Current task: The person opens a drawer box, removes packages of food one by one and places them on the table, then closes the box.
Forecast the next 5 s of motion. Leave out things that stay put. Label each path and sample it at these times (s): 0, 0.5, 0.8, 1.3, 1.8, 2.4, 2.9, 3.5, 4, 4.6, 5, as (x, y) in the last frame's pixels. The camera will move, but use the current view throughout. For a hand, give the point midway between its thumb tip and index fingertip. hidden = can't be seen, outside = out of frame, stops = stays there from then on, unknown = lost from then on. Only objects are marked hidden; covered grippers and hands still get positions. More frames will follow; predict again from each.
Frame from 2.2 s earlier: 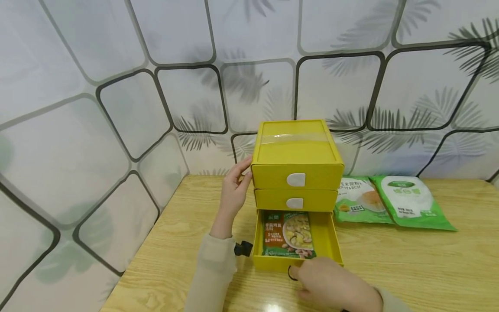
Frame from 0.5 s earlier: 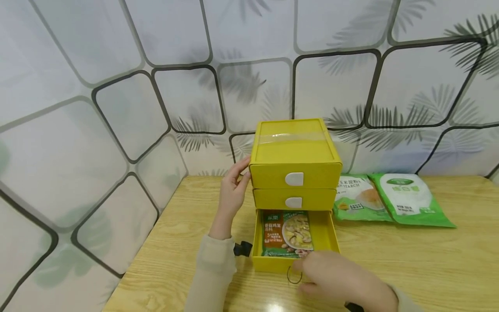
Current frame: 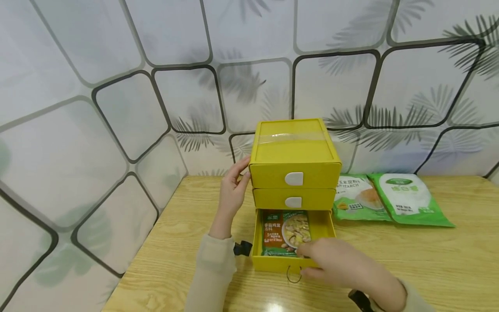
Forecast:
right hand: (298, 268) (300, 251) (300, 248) (302, 244) (302, 244) (302, 245) (303, 245) (306, 245) (306, 250) (304, 252) (299, 249)

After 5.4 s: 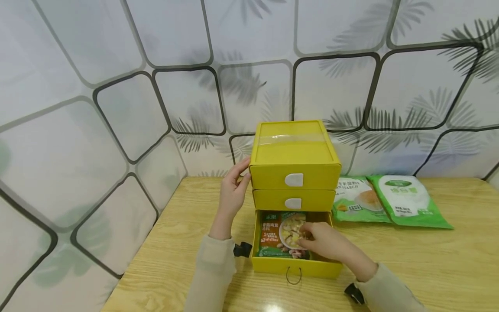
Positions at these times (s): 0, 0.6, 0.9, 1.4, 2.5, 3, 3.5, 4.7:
green and brown soup mix packet: (283, 234) (281, 234) (282, 235) (281, 234) (287, 234) (291, 231) (293, 233) (331, 231)
right hand: (296, 238) (301, 221) (298, 225) (295, 226) (299, 225) (306, 221) (307, 221) (347, 218)

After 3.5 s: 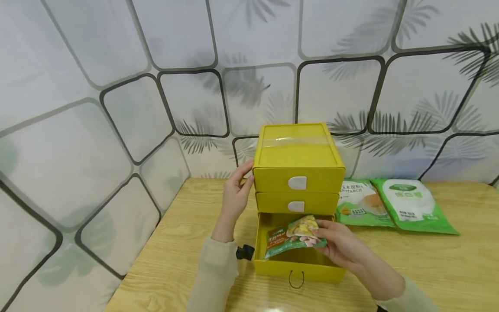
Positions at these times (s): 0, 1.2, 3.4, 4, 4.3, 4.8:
green and brown soup mix packet: (296, 237) (335, 235) hidden (377, 253) (380, 267) (378, 273)
right hand: (310, 225) (350, 222) unknown

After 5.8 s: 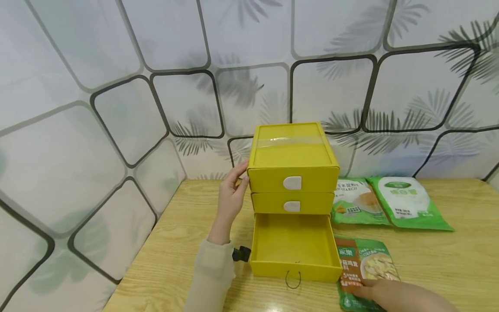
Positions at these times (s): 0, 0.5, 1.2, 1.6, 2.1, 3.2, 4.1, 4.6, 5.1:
green and brown soup mix packet: (369, 274) (369, 261) (372, 256) (376, 257) stops
right hand: (351, 303) (359, 290) (362, 279) (356, 257) (349, 237) (327, 219) (307, 244) (304, 254) (297, 265)

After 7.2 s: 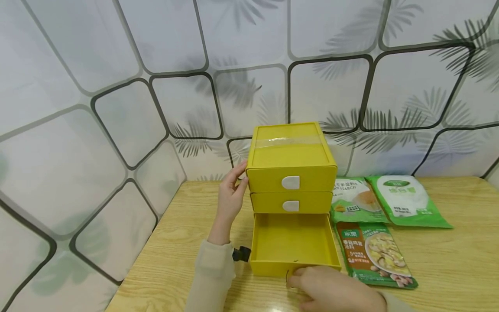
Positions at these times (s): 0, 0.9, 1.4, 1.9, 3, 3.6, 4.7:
yellow drawer with loop pull: (294, 247) (294, 243) (294, 239) (292, 235) (291, 225) stops
right hand: (292, 302) (294, 296) (293, 287) (291, 273) (289, 248) (289, 241) (286, 241)

